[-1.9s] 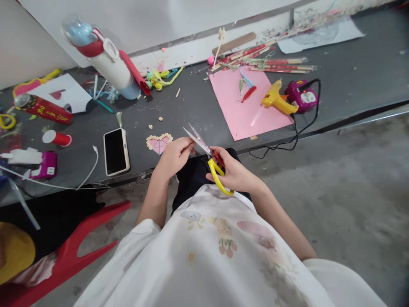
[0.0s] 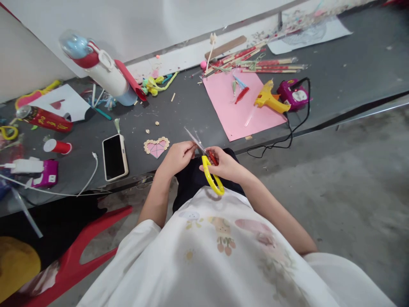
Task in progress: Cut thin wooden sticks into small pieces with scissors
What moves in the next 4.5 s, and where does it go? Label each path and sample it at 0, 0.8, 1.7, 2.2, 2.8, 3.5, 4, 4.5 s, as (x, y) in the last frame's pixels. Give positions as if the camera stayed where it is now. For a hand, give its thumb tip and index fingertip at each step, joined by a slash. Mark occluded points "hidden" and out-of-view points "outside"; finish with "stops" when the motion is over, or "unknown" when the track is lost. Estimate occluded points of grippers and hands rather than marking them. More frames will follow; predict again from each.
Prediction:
scissors with yellow and red handles: (206, 157) (207, 150) (208, 149) (209, 147) (208, 150) (206, 153) (215, 151) (212, 158)
thin wooden stick: (192, 148) (191, 140) (189, 140) (187, 132) (185, 135) (185, 138) (192, 138) (189, 146)
left hand: (196, 147)/(194, 157) (192, 141)/(192, 142) (217, 167)/(213, 153) (222, 167)/(214, 158) (225, 174)/(221, 159) (223, 175)/(215, 161) (216, 174)/(213, 160) (194, 145)/(195, 142)
right hand: (201, 169)/(204, 153) (205, 158)/(205, 148) (206, 156)/(208, 147) (206, 157)/(208, 146) (207, 161)/(209, 146) (208, 163)/(207, 151) (214, 162)/(215, 147) (212, 170)/(210, 151)

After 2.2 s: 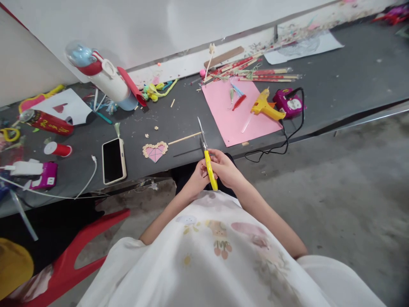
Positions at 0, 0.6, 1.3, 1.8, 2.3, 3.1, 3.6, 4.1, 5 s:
scissors with yellow and red handles: (206, 153) (205, 156) (204, 158) (212, 157) (209, 164) (206, 168) (206, 168) (206, 168) (210, 153)
thin wooden stick: (185, 138) (183, 140) (183, 143) (190, 143) (187, 151) (186, 153) (186, 154) (186, 154) (187, 137)
left hand: (219, 173)/(212, 164) (221, 180)/(218, 165) (220, 181)/(213, 166) (212, 180)/(210, 165) (191, 150)/(193, 148) (188, 152)/(191, 154) (188, 153)/(192, 156) (189, 154)/(193, 155) (214, 178)/(210, 161)
right hand: (203, 163)/(205, 152) (204, 167)/(206, 152) (204, 169)/(204, 156) (211, 167)/(212, 153) (209, 175)/(207, 157) (201, 191)/(204, 160) (201, 190)/(204, 160) (204, 184)/(204, 160) (207, 165)/(209, 151)

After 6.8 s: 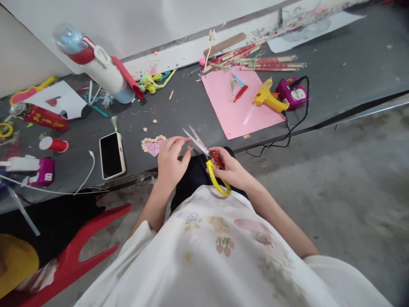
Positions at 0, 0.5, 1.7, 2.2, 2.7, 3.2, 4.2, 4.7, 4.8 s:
scissors with yellow and red handles: (209, 158) (207, 161) (205, 162) (209, 149) (207, 150) (206, 149) (213, 156) (209, 161) (208, 161)
thin wooden stick: (185, 142) (184, 150) (186, 150) (186, 135) (185, 136) (184, 134) (187, 146) (187, 150) (187, 150)
left hand: (189, 149)/(190, 143) (187, 151)/(191, 150) (190, 150)/(193, 151) (218, 179)/(212, 160) (224, 175)/(216, 162) (222, 175)/(212, 161) (190, 152)/(192, 145) (189, 150)/(191, 149) (189, 150)/(192, 150)
right hand: (209, 170)/(208, 152) (208, 174)/(205, 152) (202, 173)/(204, 157) (203, 157)/(208, 146) (204, 163)/(206, 148) (205, 162)/(206, 150) (214, 169)/(212, 150) (206, 175)/(207, 154) (205, 176)/(206, 154)

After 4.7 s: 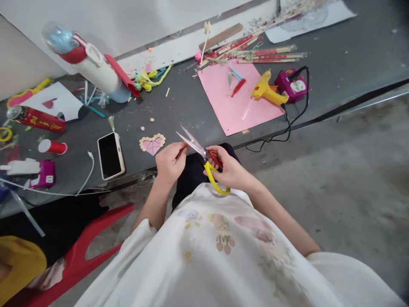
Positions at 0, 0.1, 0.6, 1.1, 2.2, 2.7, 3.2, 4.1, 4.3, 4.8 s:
scissors with yellow and red handles: (207, 158) (207, 158) (206, 158) (206, 158) (206, 148) (203, 149) (203, 150) (210, 156) (206, 161) (205, 161)
thin wooden stick: (185, 148) (185, 148) (184, 151) (185, 151) (184, 134) (182, 135) (182, 135) (188, 146) (186, 148) (185, 151)
left hand: (187, 147)/(189, 146) (187, 148)/(189, 147) (188, 149)/(192, 150) (190, 149)/(193, 150) (205, 165)/(205, 158) (221, 175)/(215, 154) (221, 173)/(211, 163) (192, 157)/(194, 149) (189, 151)/(191, 147) (187, 151)/(190, 150)
right hand: (205, 172)/(205, 151) (203, 173)/(205, 151) (200, 177)/(204, 151) (200, 176)/(204, 151) (205, 158)/(206, 146) (203, 160)/(204, 146) (202, 160)/(203, 148) (211, 168)/(209, 150) (208, 173)/(205, 154) (202, 176)/(204, 152)

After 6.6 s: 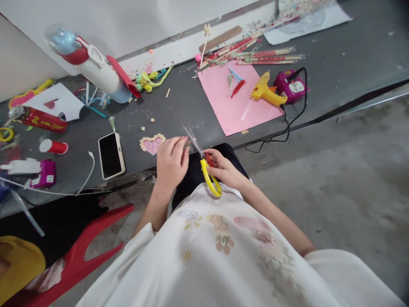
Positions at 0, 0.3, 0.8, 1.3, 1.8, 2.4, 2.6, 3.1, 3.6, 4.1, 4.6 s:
scissors with yellow and red handles: (203, 159) (209, 149) (205, 153) (204, 154) (210, 152) (210, 158) stops
thin wooden stick: (186, 143) (187, 134) (182, 138) (180, 141) (188, 142) (196, 143) (198, 145) (198, 144) (198, 145) (196, 146) (191, 145)
left hand: (188, 151)/(190, 145) (209, 168)/(206, 157) (222, 181)/(215, 161) (222, 179)/(212, 162) (210, 173)/(209, 157) (199, 144)/(195, 149) (202, 145)/(197, 151) (201, 143)/(199, 147) (200, 143)/(199, 146) (199, 145)/(198, 149) (193, 145)/(195, 147)
right hand: (204, 169)/(203, 154) (207, 160)/(209, 146) (204, 164)/(204, 149) (203, 164)/(204, 151) (210, 163)/(211, 146) (210, 166)/(207, 157) (212, 166)/(209, 159) (214, 164)/(212, 155) (215, 164)/(212, 155) (211, 168)/(212, 154) (208, 172)/(210, 148)

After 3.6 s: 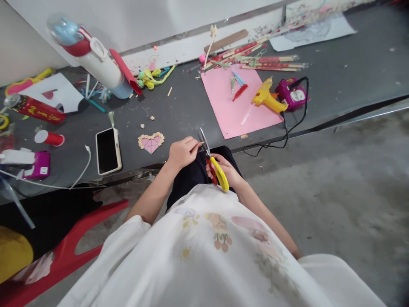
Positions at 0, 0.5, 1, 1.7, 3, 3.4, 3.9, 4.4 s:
scissors with yellow and red handles: (211, 158) (209, 160) (208, 159) (206, 162) (206, 153) (206, 151) (209, 145) (208, 154)
thin wooden stick: (196, 146) (195, 148) (190, 146) (187, 149) (182, 138) (184, 136) (187, 133) (188, 140)
left hand: (199, 144)/(197, 148) (197, 146)/(197, 150) (191, 147)/(193, 149) (189, 149)/(192, 150) (221, 176)/(212, 158) (224, 175)/(216, 157) (190, 153)/(191, 144) (183, 156)/(186, 150)
right hand: (212, 166)/(210, 157) (208, 170)/(209, 156) (205, 174)/(209, 151) (205, 174)/(204, 154) (204, 163)/(206, 149) (205, 160)/(207, 147) (208, 156)/(212, 141) (206, 165)/(210, 150)

